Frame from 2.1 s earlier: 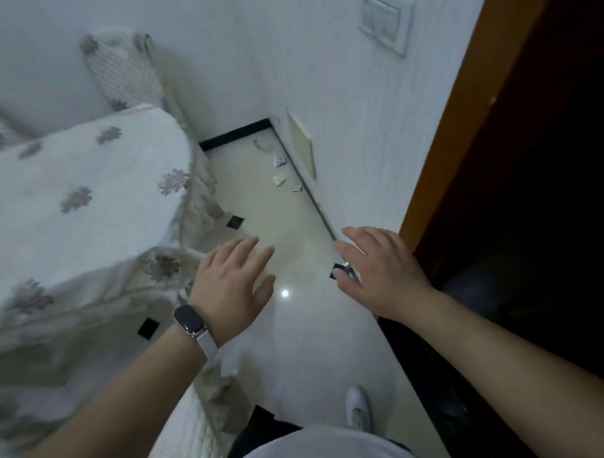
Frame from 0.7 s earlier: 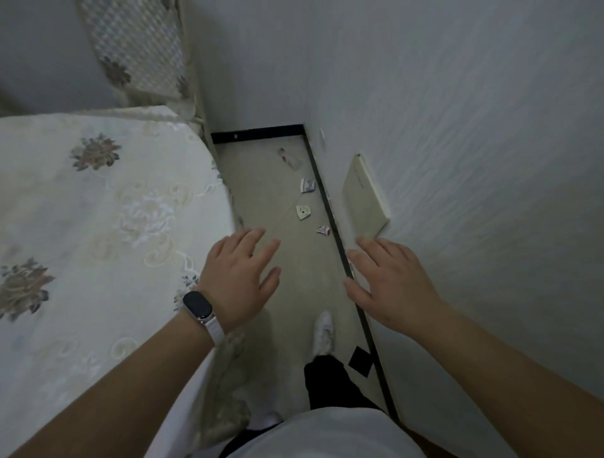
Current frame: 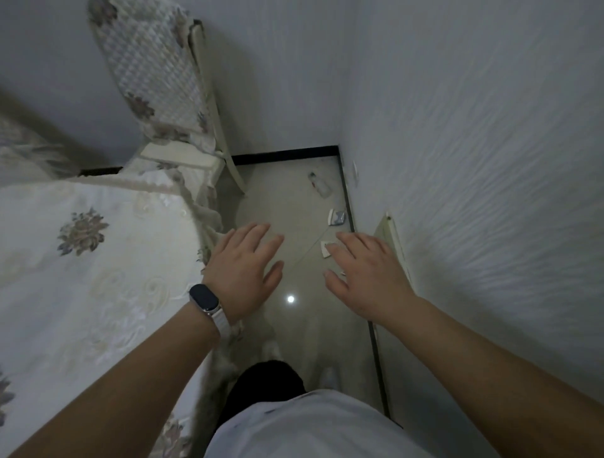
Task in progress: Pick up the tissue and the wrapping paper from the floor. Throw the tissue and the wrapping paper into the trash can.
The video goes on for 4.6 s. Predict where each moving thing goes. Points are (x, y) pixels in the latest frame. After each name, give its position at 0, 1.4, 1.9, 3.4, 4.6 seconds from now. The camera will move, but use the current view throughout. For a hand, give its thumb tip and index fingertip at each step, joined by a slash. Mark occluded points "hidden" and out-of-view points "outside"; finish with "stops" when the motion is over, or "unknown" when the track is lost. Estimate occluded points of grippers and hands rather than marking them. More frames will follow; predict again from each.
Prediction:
white flower-printed paper (tissue): (326, 249) (326, 249) (326, 249) (314, 245) (257, 154)
crumpled red and white wrapper: (348, 272) (348, 272) (348, 272) (331, 250) (303, 160)
left hand: (277, 263)/(274, 241) (315, 234)/(315, 228) (323, 257)/(323, 251) (312, 241)/(309, 244) (247, 154)/(249, 156)
right hand: (331, 271)/(337, 250) (337, 248)/(340, 243) (341, 271)/(345, 265) (335, 250)/(335, 251) (301, 163)/(309, 166)

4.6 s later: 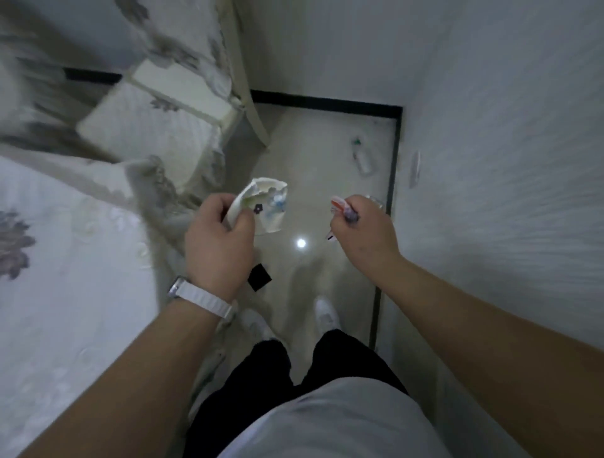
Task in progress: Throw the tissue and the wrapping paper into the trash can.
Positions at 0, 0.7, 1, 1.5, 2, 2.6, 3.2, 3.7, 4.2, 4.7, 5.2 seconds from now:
white flower-printed paper (tissue): (263, 205) outside outside outside hidden hidden hidden hidden hidden hidden hidden
crumpled red and white wrapper: (343, 212) outside hidden hidden hidden hidden hidden hidden hidden hidden hidden
left hand: (244, 208)/(246, 212) outside outside outside outside unknown
right hand: (339, 214)/(351, 225) outside/(12, 423) outside outside outside unknown

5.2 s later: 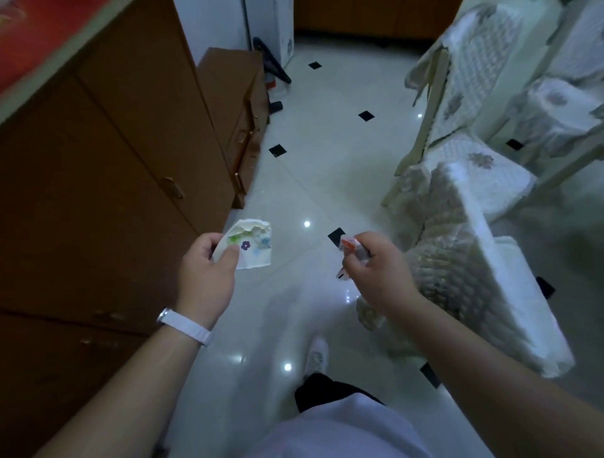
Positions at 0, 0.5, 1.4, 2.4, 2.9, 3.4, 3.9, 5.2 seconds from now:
white flower-printed paper (tissue): (249, 244) (280, 123) (328, 23) outside outside outside outside outside
crumpled red and white wrapper: (352, 249) (366, 125) (368, 35) outside outside outside outside outside
left hand: (232, 243)/(234, 242) (266, 122)/(269, 119) (323, 18)/(320, 22) outside outside outside outside outside
right hand: (346, 244)/(350, 262) (362, 118)/(366, 134) (366, 35)/(363, 42) outside outside outside outside outside

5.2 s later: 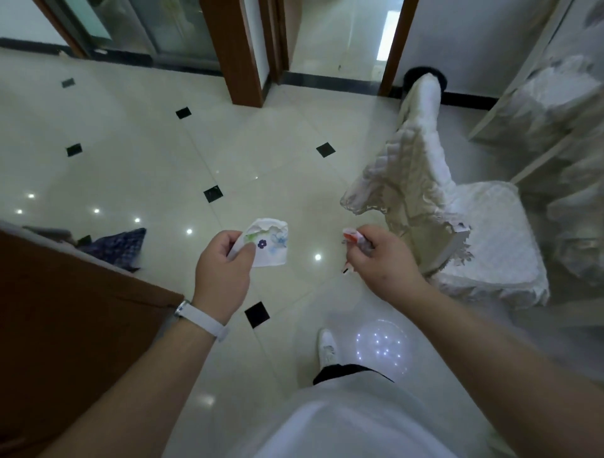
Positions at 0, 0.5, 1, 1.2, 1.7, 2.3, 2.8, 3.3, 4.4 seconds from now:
white flower-printed paper (tissue): (265, 243) (289, 127) (275, 57) (284, 26) outside outside outside outside (443, 27)
crumpled red and white wrapper: (355, 240) (364, 124) (336, 48) (340, 24) outside outside outside outside (458, 32)
left hand: (250, 243)/(252, 244) (275, 126)/(276, 126) (266, 58)/(266, 56) (275, 25)/(275, 25) outside outside outside outside (441, 22)/(441, 24)
right hand: (348, 235)/(357, 256) (361, 124)/(365, 134) (335, 47)/(333, 58) (338, 20)/(336, 34) outside/(383, 4) outside outside outside (457, 34)/(458, 31)

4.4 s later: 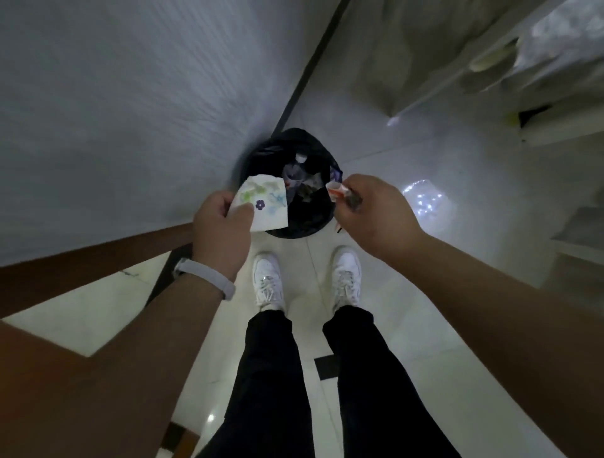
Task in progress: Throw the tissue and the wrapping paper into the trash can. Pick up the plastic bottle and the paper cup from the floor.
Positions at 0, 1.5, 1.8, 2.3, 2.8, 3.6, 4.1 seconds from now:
left hand: (244, 202)/(245, 200) (301, 235)/(312, 167) unknown
right hand: (340, 198)/(345, 202) (407, 293)/(436, 249) unknown

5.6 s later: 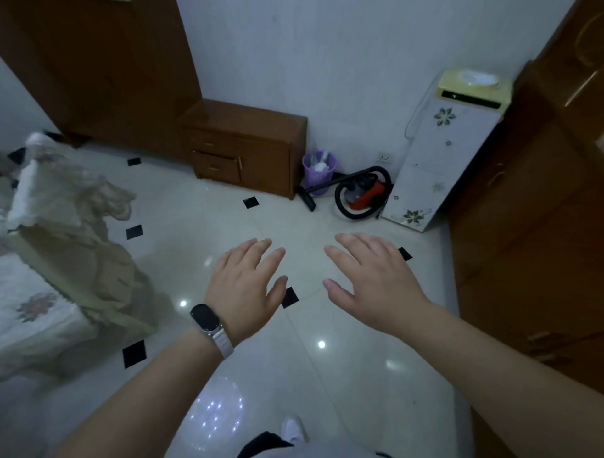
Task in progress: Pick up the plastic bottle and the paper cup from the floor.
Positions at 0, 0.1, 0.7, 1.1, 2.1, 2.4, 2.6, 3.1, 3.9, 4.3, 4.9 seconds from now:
left hand: (280, 277)/(274, 255) (270, 254)/(265, 234) (250, 163)/(243, 152) (250, 114)/(240, 107) (145, 64)/(138, 61) (133, 62)/(126, 60) (123, 50)/(116, 49) (83, 44)/(74, 43) outside outside outside
right hand: (331, 279)/(335, 251) (318, 256)/(321, 230) (284, 159)/(285, 148) (280, 110)/(277, 103) (167, 57)/(167, 54) (153, 50)/(153, 48) (146, 42)/(144, 42) (107, 34)/(103, 35) outside outside outside

